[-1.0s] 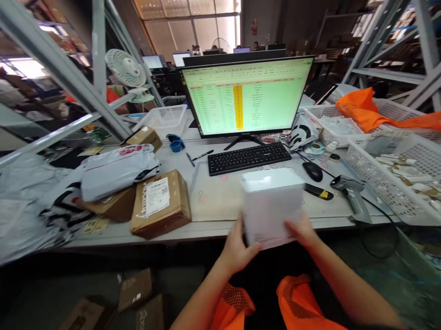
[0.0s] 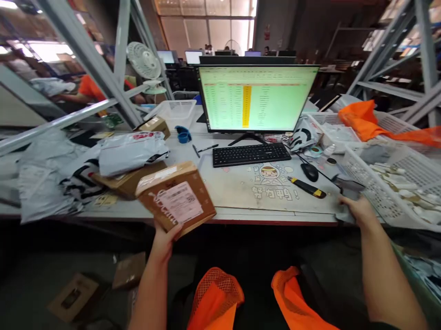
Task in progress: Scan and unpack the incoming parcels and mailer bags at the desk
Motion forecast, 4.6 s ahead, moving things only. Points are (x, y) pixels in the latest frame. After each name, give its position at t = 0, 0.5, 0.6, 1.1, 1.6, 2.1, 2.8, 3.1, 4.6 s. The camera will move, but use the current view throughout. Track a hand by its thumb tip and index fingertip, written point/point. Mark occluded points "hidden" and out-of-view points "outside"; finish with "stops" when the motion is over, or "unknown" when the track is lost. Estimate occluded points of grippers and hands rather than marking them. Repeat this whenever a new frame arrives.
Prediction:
grey barcode scanner: (350, 192) (313, 203) (303, 206) (343, 186) (342, 191) stops
taped brown cardboard box: (176, 199) (228, 183) (221, 185) (197, 192) (192, 188) (196, 185) (209, 186) (210, 185) (213, 189)
black and yellow utility knife: (307, 188) (307, 188) (307, 188) (307, 188) (307, 188) (301, 182) (245, 202) (247, 200) (264, 213)
left hand: (185, 221)/(165, 206) (229, 209)/(198, 196) (222, 210)/(192, 196) (185, 199)/(185, 177) (218, 196)/(211, 182) (201, 203)/(199, 190) (218, 203)/(217, 186) (218, 203)/(218, 185) (176, 170)/(185, 167)

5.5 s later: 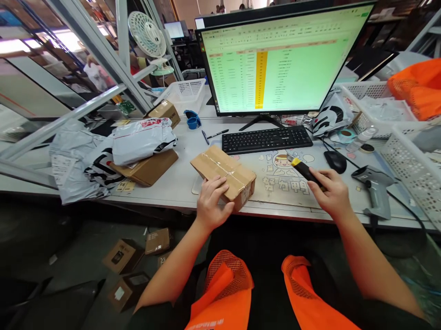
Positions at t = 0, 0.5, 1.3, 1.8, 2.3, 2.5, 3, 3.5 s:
taped brown cardboard box: (224, 177) (254, 188) (236, 192) (222, 204) (217, 195) (221, 191) (227, 188) (225, 189)
black and yellow utility knife: (306, 172) (272, 194) (337, 181) (308, 183) stops
left hand: (228, 196)/(225, 185) (243, 201)/(236, 187) (223, 191)/(222, 175) (235, 245)/(227, 206) (218, 221)/(224, 204) (210, 212)/(217, 197) (179, 181)/(199, 186) (229, 204)/(225, 199)
right hand: (307, 183)/(305, 170) (288, 203)/(278, 191) (340, 184)/(342, 183) (246, 239)/(237, 210) (237, 224)/(226, 208) (227, 222)/(221, 205) (242, 227)/(245, 219) (236, 180)/(246, 169)

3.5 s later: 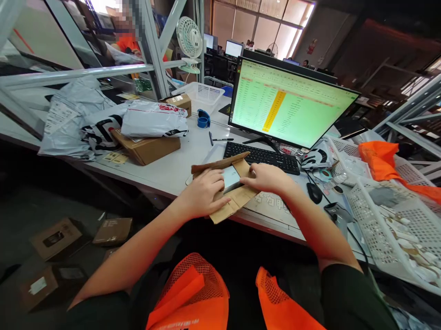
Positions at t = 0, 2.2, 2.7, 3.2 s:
grey barcode scanner: (338, 214) (338, 214) (338, 214) (341, 230)
white and pink product box: (230, 177) hidden hidden (253, 209)

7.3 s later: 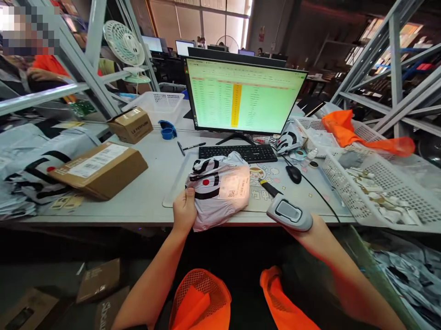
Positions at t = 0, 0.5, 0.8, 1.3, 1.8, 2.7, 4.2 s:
grey barcode scanner: (290, 214) (312, 192) (320, 193) stops
black and yellow utility knife: (270, 189) (270, 189) (270, 189) (270, 189) (269, 190) (268, 170) (275, 187)
white printed plastic mailer bag: (218, 189) (182, 199) (197, 195) (200, 205) (202, 200) (199, 202) (203, 203)
left hand: (194, 185)/(194, 199) (168, 198)/(159, 197) (182, 209)/(179, 199) (169, 221)/(184, 204) (198, 217)/(198, 220) (198, 226)/(198, 232) (219, 219)/(220, 209)
right hand: (281, 225)/(279, 217) (313, 192)/(318, 195) (266, 167)/(268, 163) (255, 162)/(259, 159) (270, 197)/(269, 188) (269, 179)/(267, 173) (227, 212)/(219, 211)

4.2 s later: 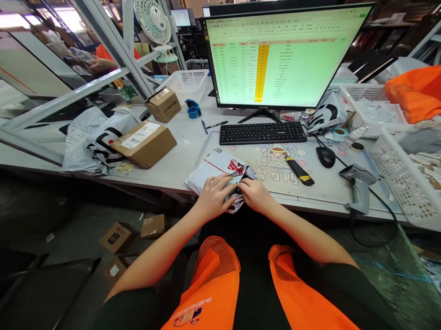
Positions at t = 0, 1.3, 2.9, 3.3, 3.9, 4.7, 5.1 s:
white printed plastic mailer bag: (219, 179) (190, 196) (220, 181) (213, 182) (212, 169) (231, 180) (234, 187)
white and pink product box: hidden (206, 181) (232, 165) (225, 166) (240, 160) (258, 173) (263, 189)
left hand: (233, 195)/(235, 186) (183, 193)/(183, 187) (220, 175)/(216, 172) (218, 172)/(214, 164) (194, 172)/(204, 174) (210, 157)/(210, 168) (219, 162)/(211, 174)
right hand: (242, 190)/(235, 188) (199, 193)/(212, 184) (246, 167)/(248, 173) (244, 169)/(242, 165) (246, 162)/(248, 158) (266, 180)/(269, 171) (263, 175)/(262, 170)

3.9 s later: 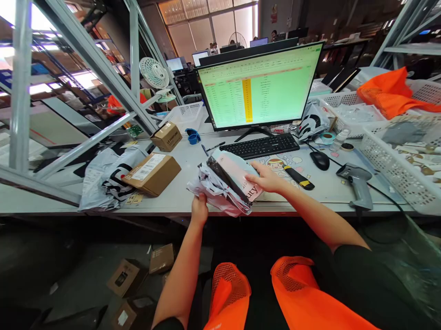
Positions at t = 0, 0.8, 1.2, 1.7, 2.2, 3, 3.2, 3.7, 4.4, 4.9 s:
grey barcode scanner: (358, 182) (358, 182) (358, 182) (358, 182) (358, 182) (358, 182) (358, 182) (358, 182) (353, 184) (326, 181)
white printed plastic mailer bag: (217, 188) (236, 195) (239, 200) (236, 212) (222, 190) (206, 186) (194, 179) (201, 177) stops
white and pink product box: (241, 176) (260, 185) (266, 199) (264, 205) (248, 186) (273, 188) (278, 180) (265, 188) (273, 190) (258, 183)
left hand: (201, 193)/(210, 194) (214, 178)/(215, 187) (222, 180)/(217, 192) (209, 204)/(210, 212) (228, 189)/(211, 181) (183, 180)/(186, 192) (171, 181)/(174, 190) (231, 195)/(228, 190) (257, 179)/(251, 173) (247, 182)/(238, 175)
right hand: (247, 176)/(248, 173) (267, 190)/(269, 182) (264, 186)/(262, 181) (267, 197)/(263, 193) (255, 191)/(252, 186) (281, 195)/(286, 185) (291, 188)/(292, 176) (302, 204)/(291, 188) (338, 193)/(340, 187) (321, 194)/(318, 183)

